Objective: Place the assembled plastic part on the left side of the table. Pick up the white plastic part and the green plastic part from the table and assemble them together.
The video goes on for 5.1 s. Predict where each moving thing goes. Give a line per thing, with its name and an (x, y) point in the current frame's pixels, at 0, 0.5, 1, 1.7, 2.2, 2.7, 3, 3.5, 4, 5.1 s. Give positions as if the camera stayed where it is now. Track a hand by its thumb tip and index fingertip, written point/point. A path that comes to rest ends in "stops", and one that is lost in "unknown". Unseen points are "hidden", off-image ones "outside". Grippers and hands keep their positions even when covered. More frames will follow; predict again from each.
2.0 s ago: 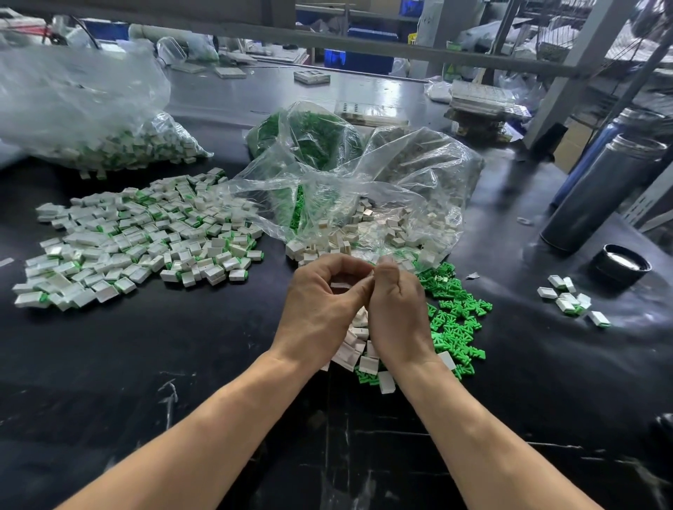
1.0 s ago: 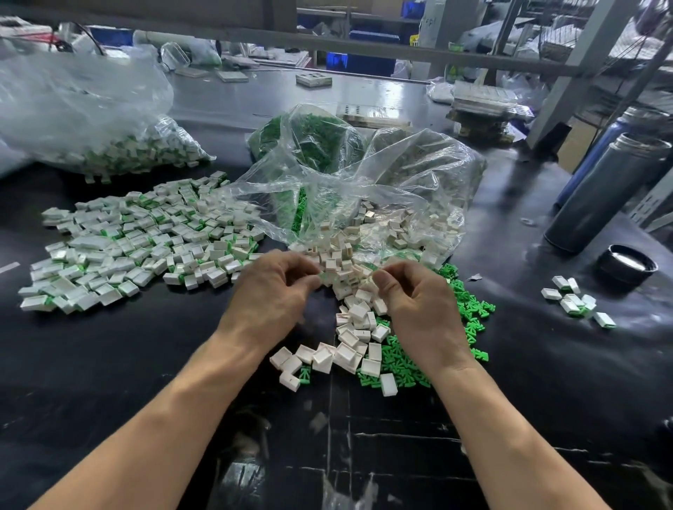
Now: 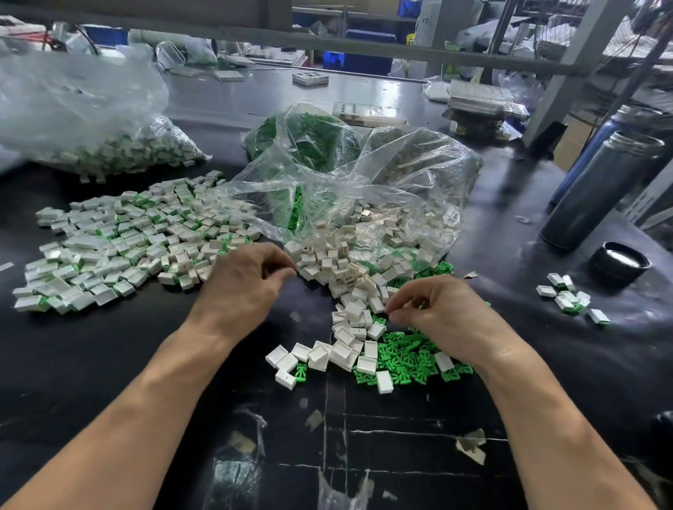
white plastic housing: hidden (336, 314) (328, 302) (337, 273) (346, 277) (351, 277) (348, 281) (349, 280) (370, 276) (365, 272)
green plastic insert: hidden hidden (374, 311) (364, 279) (355, 275) (358, 274) (353, 281) (352, 279) (376, 277) (370, 272)
left hand: (294, 274)/(297, 269) (338, 321)/(344, 309) (328, 308)/(329, 300) (329, 280)/(340, 264) (347, 285)/(349, 273) (351, 284)/(351, 271) (349, 285)/(349, 281) (346, 285)/(349, 280) (372, 283)/(369, 275) (371, 279)/(369, 274)
right hand: (386, 318)/(386, 313) (376, 323)/(369, 314) (375, 305)/(372, 306) (369, 281)/(366, 273) (360, 278)/(359, 267) (363, 278)/(363, 278) (357, 283)/(357, 281) (356, 286)/(353, 283) (385, 251)/(345, 299) (388, 243)/(363, 299)

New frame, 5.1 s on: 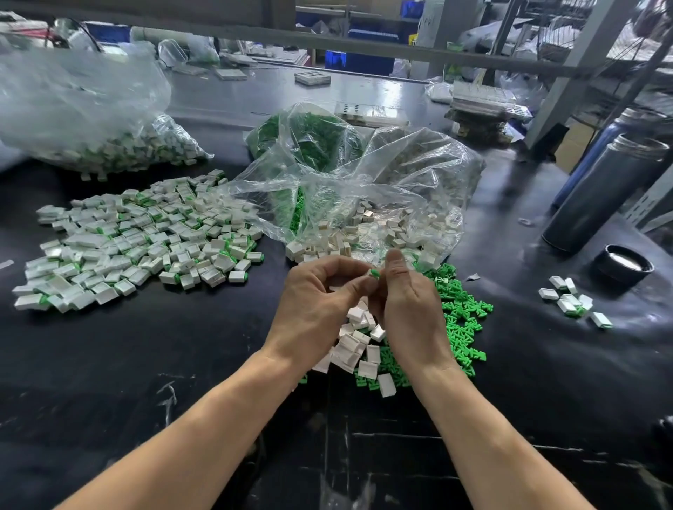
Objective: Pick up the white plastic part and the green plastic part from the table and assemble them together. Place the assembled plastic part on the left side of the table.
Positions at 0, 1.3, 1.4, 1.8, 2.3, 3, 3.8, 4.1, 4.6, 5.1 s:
white plastic housing: hidden hidden hidden hidden hidden (316, 296) (337, 268) (348, 273) (353, 276) (352, 287)
green plastic insert: hidden hidden hidden hidden hidden (407, 294) (362, 271) (357, 273) (357, 275) (356, 285)
left hand: (375, 280)/(373, 275) (245, 261)/(237, 259) (244, 259)/(236, 256) (285, 269)/(290, 248) (317, 288)/(326, 268) (323, 303)/(316, 291) (341, 274)/(335, 264) (348, 278)/(345, 269) (353, 283)/(351, 277) (346, 293)/(349, 288)
right hand: (393, 244)/(367, 300) (396, 270)/(393, 280) (406, 270)/(402, 282) (444, 278)/(442, 268) (421, 289)/(416, 276) (408, 292)/(408, 289) (366, 278)/(369, 268) (362, 273)/(365, 265) (361, 276)/(366, 271) (356, 286)/(359, 283)

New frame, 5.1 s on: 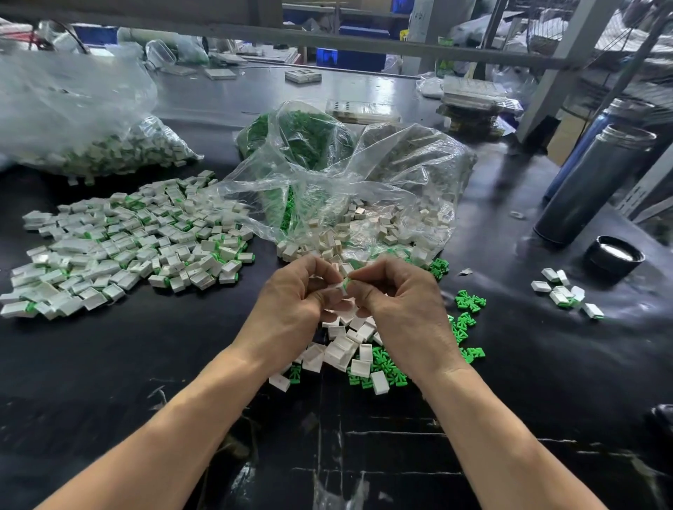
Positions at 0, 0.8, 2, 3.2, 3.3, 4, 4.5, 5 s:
white plastic housing: (342, 285) (341, 275) (344, 268) (364, 268) (360, 267) (345, 276) hidden hidden
green plastic insert: (346, 283) (346, 273) (352, 268) (369, 266) (368, 265) (351, 271) hidden hidden
left hand: (336, 291)/(339, 287) (332, 281)/(335, 276) (349, 274)/(348, 270) (372, 273)/(370, 275) (371, 271)/(367, 270) (357, 285)/(350, 271) (251, 277)/(246, 272) (261, 269)/(251, 265)
right hand: (346, 285)/(349, 282) (350, 277)/(348, 273) (376, 245)/(345, 287) (381, 248)/(342, 279) (381, 243)/(347, 282) (354, 267)/(354, 274) (395, 274)/(399, 285) (410, 291)/(415, 295)

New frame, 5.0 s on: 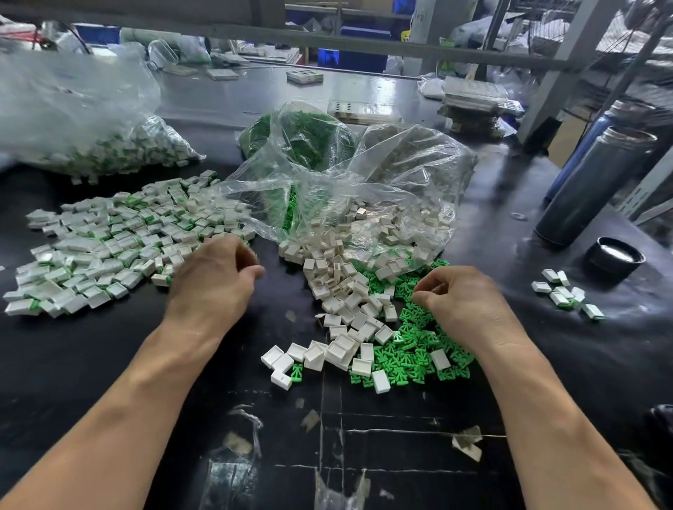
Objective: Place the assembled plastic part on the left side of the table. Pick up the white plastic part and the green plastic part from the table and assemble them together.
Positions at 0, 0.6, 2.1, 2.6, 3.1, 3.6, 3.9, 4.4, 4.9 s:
white plastic housing: hidden (320, 292) (341, 282) (342, 283) (341, 286) (341, 291) (345, 274) (366, 271) (366, 270)
green plastic insert: hidden (415, 303) (348, 279) (346, 282) (345, 284) (345, 288) (352, 274) (374, 269) (374, 269)
left hand: (263, 268)/(253, 265) (330, 294)/(315, 293) (342, 286)/(337, 280) (347, 290)/(342, 282) (337, 295)/(344, 291) (338, 300)/(346, 292) (346, 281)/(348, 274) (371, 278)/(368, 273) (373, 278)/(370, 273)
right hand: (411, 291)/(416, 295) (413, 298)/(419, 298) (350, 285)/(349, 276) (353, 283)/(353, 279) (350, 287)/(346, 287) (349, 292)/(343, 292) (365, 265)/(352, 276) (383, 250)/(343, 285) (377, 253)/(340, 277)

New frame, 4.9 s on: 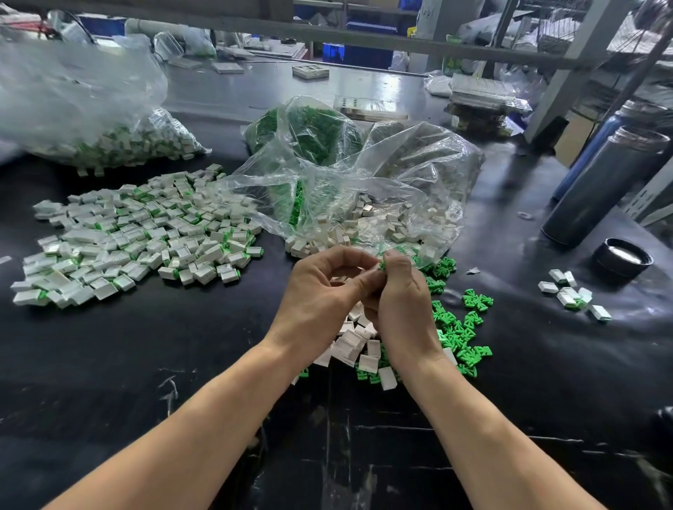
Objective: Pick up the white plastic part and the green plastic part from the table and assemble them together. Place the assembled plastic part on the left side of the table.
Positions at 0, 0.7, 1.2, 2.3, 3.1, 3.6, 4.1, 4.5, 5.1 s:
white plastic housing: (377, 266) (378, 267) (376, 263) hidden (220, 273) stops
white plastic housing: hidden hidden hidden hidden hidden (344, 283) (357, 273) stops
green plastic insert: hidden hidden hidden hidden hidden (403, 275) (376, 258) (367, 264) (365, 263)
left hand: (382, 274)/(379, 269) (382, 272)/(382, 271) (383, 268)/(381, 268) (270, 267)/(269, 268) (350, 297)/(339, 299) (348, 285)/(343, 278) (359, 282)/(357, 273) (365, 282)/(367, 277) (360, 280)/(358, 270)
right hand: (387, 249)/(348, 272) (392, 256)/(352, 270) (391, 243)/(350, 280) (413, 265)/(413, 275) (400, 290)/(423, 307) (402, 268)/(413, 276) (379, 264)/(382, 252) (370, 267)/(371, 254) (367, 271)/(369, 265)

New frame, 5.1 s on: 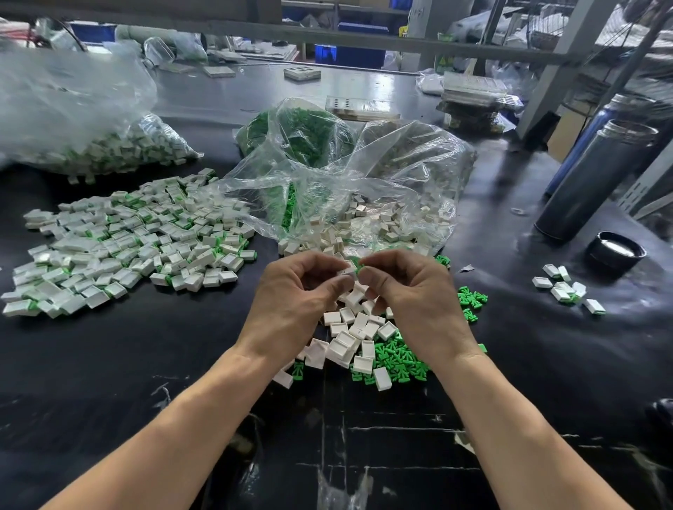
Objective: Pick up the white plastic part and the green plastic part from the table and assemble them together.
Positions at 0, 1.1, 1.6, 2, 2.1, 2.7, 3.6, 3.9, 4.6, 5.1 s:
white plastic housing: (349, 271) (346, 275) (346, 272) (343, 281) (343, 282) (344, 282) (369, 271) (369, 273) (368, 274) (356, 269)
green plastic insert: (356, 264) (351, 272) (350, 270) (348, 280) (347, 281) (348, 280) (374, 270) (373, 272) (373, 270) (360, 268)
left hand: (352, 280)/(349, 270) (347, 280)/(348, 283) (346, 277)/(346, 275) (341, 287)/(345, 284) (340, 291)/(345, 285) (337, 291)/(344, 286) (375, 277)/(371, 272) (377, 279)/(373, 278) (377, 279)/(374, 276) (363, 274)/(359, 269)
right hand: (359, 272)/(360, 266) (355, 275)/(352, 276) (353, 271)/(352, 274) (352, 282)/(351, 283) (353, 286)/(350, 285) (351, 290)/(349, 292) (381, 250)/(336, 274) (381, 256)/(341, 279) (385, 258)/(359, 292) (387, 243)/(364, 279)

